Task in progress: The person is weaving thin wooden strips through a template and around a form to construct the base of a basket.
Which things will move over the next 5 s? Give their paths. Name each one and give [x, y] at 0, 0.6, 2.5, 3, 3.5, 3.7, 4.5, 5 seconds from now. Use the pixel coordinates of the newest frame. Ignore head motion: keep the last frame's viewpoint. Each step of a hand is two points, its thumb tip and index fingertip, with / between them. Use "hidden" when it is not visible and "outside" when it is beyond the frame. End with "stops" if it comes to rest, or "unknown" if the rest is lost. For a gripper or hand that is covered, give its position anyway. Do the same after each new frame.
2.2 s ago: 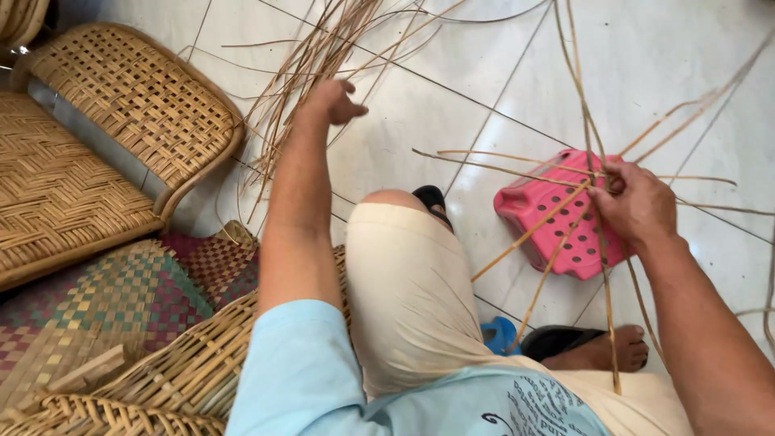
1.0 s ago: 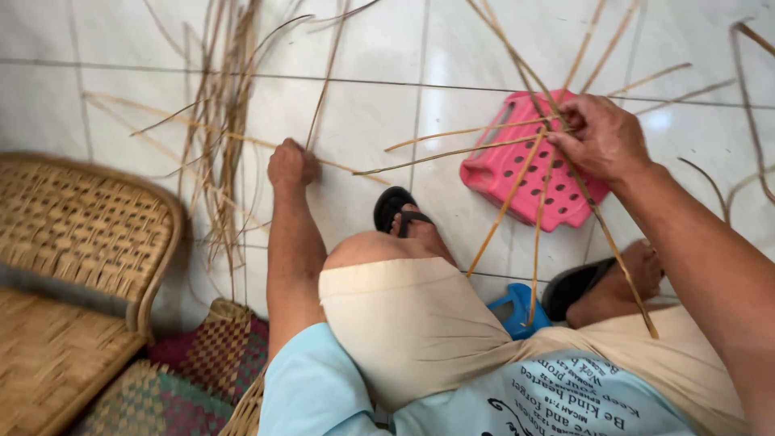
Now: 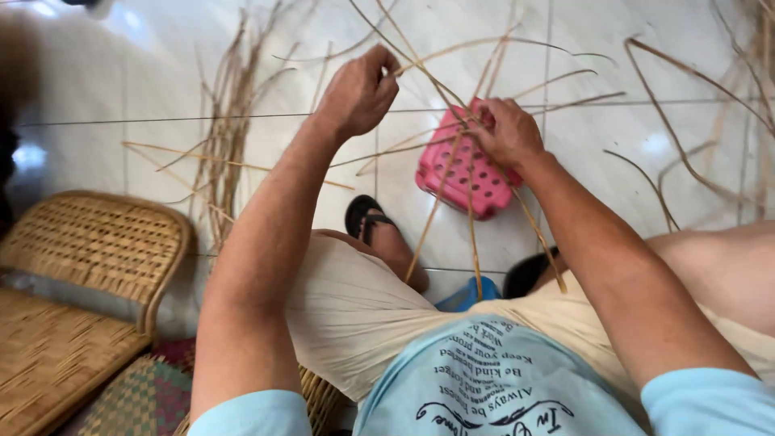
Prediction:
star-shaped frame of crossed rattan spokes: [467, 122] [465, 120] hidden hidden hidden outside [462, 60] [462, 55]
long thin rattan weaving strip: [466, 45] [493, 46] hidden [534, 223] outside [187, 58] [527, 27] [551, 2]
small pink plastic stool: [470, 163] [470, 163] [522, 76] [556, 130] hidden hidden hidden hidden
left hand: [385, 80]/[390, 78] [429, 97]/[415, 104] [464, 135]/[474, 126] [466, 230]/[460, 233] [65, 127]/[103, 116] [136, 66]/[181, 64] [423, 77]/[405, 86] [426, 44]/[417, 59]

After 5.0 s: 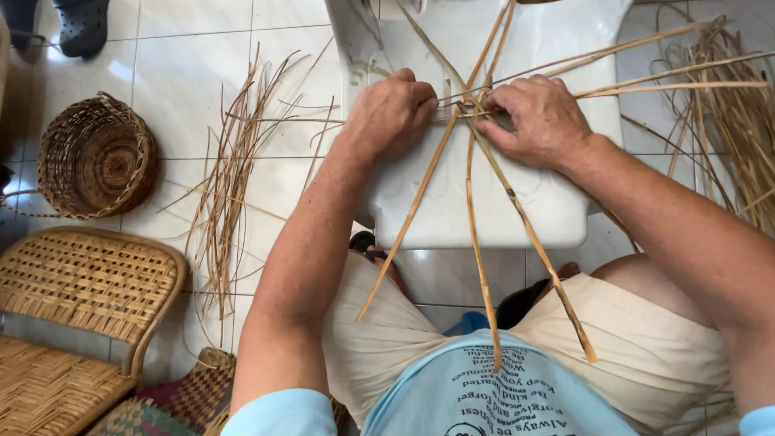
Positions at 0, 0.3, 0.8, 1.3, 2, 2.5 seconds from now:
star-shaped frame of crossed rattan spokes: [465, 108] [466, 115] [457, 116] [431, 110] [410, 112] [410, 112]
long thin rattan weaving strip: [533, 71] [532, 84] [512, 80] [475, 63] [437, 49] [447, 68]
left hand: [434, 99]/[424, 110] [394, 112]/[395, 116] [387, 111]/[380, 108] [360, 109]/[354, 103] [321, 107]/[322, 103] [344, 118]/[341, 113]
right hand: [478, 128]/[490, 111] [488, 137]/[490, 113] [480, 140]/[466, 112] [458, 146]/[442, 110] [576, 39]/[580, 42] [640, 20]/[639, 32]

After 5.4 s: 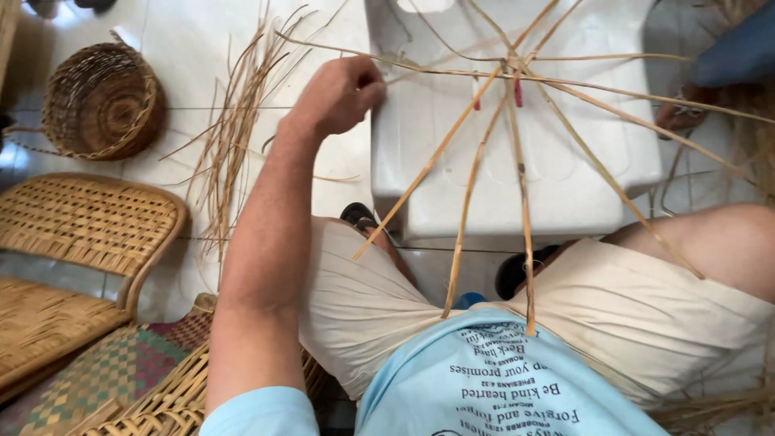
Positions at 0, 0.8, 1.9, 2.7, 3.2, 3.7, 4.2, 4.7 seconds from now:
star-shaped frame of crossed rattan spokes: [511, 68] [490, 126] [467, 123] [475, 103] [473, 100] [475, 96] [476, 94] [471, 99]
long thin rattan weaving strip: hidden [498, 77] [525, 75] [548, 74] [553, 81] [551, 82] [545, 71] [539, 77]
left hand: [375, 92]/[374, 98] [380, 117]/[374, 126] [402, 106]/[398, 93] [438, 64]/[431, 66] [444, 76]/[446, 77] [445, 73]/[438, 70] [437, 84]/[439, 85] [434, 84]/[425, 83]

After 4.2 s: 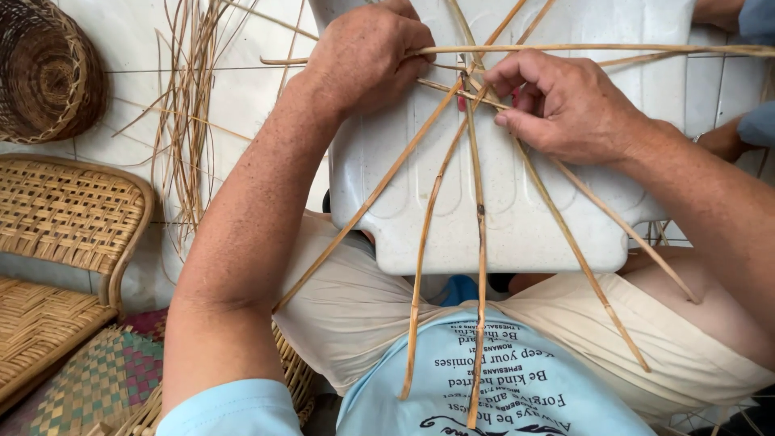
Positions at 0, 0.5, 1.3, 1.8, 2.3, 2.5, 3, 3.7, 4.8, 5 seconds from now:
star-shaped frame of crossed rattan spokes: [469, 85] [463, 87] [468, 79] [473, 77] [471, 82] [474, 81] [491, 64] [473, 74] [471, 103] [470, 111]
long thin rattan weaving strip: [563, 47] [554, 52] [563, 44] [491, 20] [516, 34] [539, 39] [494, 21] outside [605, 56] [605, 61]
left hand: [419, 63]/[422, 63] [416, 60]/[405, 57] [409, 56]/[384, 44] [425, 62]/[420, 59] [403, 81]/[404, 62] [391, 78]/[396, 61] [408, 71]/[407, 57] [472, 91]/[453, 88] [461, 107]/[430, 123] [463, 116]/[441, 116]
right hand: [502, 121]/[486, 83] [491, 117]/[473, 71] [496, 117]/[481, 67] [505, 98]/[484, 56] [498, 114]/[482, 65] [498, 116]/[487, 60] [532, 95]/[520, 47] [579, 150]/[552, 121] [469, 107]/[459, 112] [472, 110]/[469, 117]

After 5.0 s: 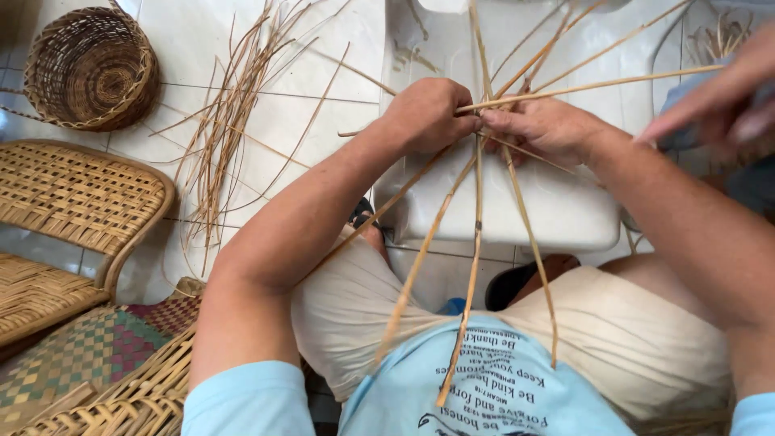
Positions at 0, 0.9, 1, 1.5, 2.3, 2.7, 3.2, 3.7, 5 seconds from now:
star-shaped frame of crossed rattan spokes: [484, 121] [512, 153] [511, 152] [511, 150] [516, 145] [520, 149] [518, 150] [511, 145] [507, 142]
long thin rattan weaving strip: [587, 86] [608, 133] [607, 134] [629, 118] [622, 116] [584, 107] [609, 119] [589, 111] [599, 98]
left hand: [480, 122]/[461, 125] [503, 139]/[514, 116] [493, 123]/[514, 117] [501, 115]/[500, 115] [496, 106]/[511, 99] [517, 147]/[518, 130] [519, 147]/[518, 128] [492, 116]/[507, 113] [490, 80]/[500, 71]
right hand: [487, 119]/[482, 128] [519, 169]/[519, 145] [518, 169]/[518, 146] [522, 171]/[520, 146] [554, 153]/[548, 123] [550, 150]/[553, 118] [551, 153]/[538, 133] [532, 154]/[533, 138] [524, 151]/[513, 131]

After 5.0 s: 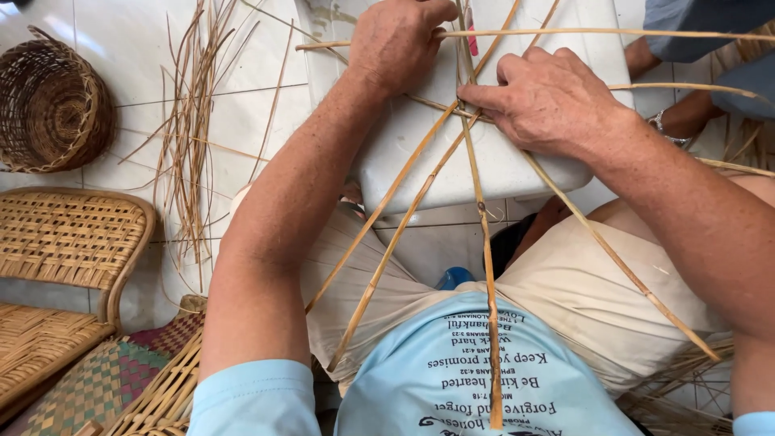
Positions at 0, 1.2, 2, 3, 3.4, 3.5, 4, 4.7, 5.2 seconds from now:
star-shaped frame of crossed rattan spokes: [464, 104] [464, 102] [465, 108] [458, 114] [456, 109] [457, 108] [464, 119] [461, 88] [514, 45]
long thin rattan weaving strip: [557, 31] [564, 43] [511, 52] [542, 41] [561, 37] [570, 34] [591, 52] [590, 27] [647, 8]
left hand: [433, 36]/[442, 24] [446, 84]/[451, 84] [447, 97]/[456, 89] [437, 122]/[457, 95] [440, 119]/[459, 94] [440, 118]/[459, 95] [444, 130]/[461, 105] [442, 99]/[451, 70] [478, 51]/[499, 16]
right hand: [481, 111]/[466, 91] [499, 103]/[487, 92] [487, 96]/[478, 88] [466, 121]/[456, 87] [467, 114]/[455, 86] [465, 116]/[459, 87] [479, 138]/[477, 97] [486, 107]/[492, 56] [555, 55]/[563, 1]

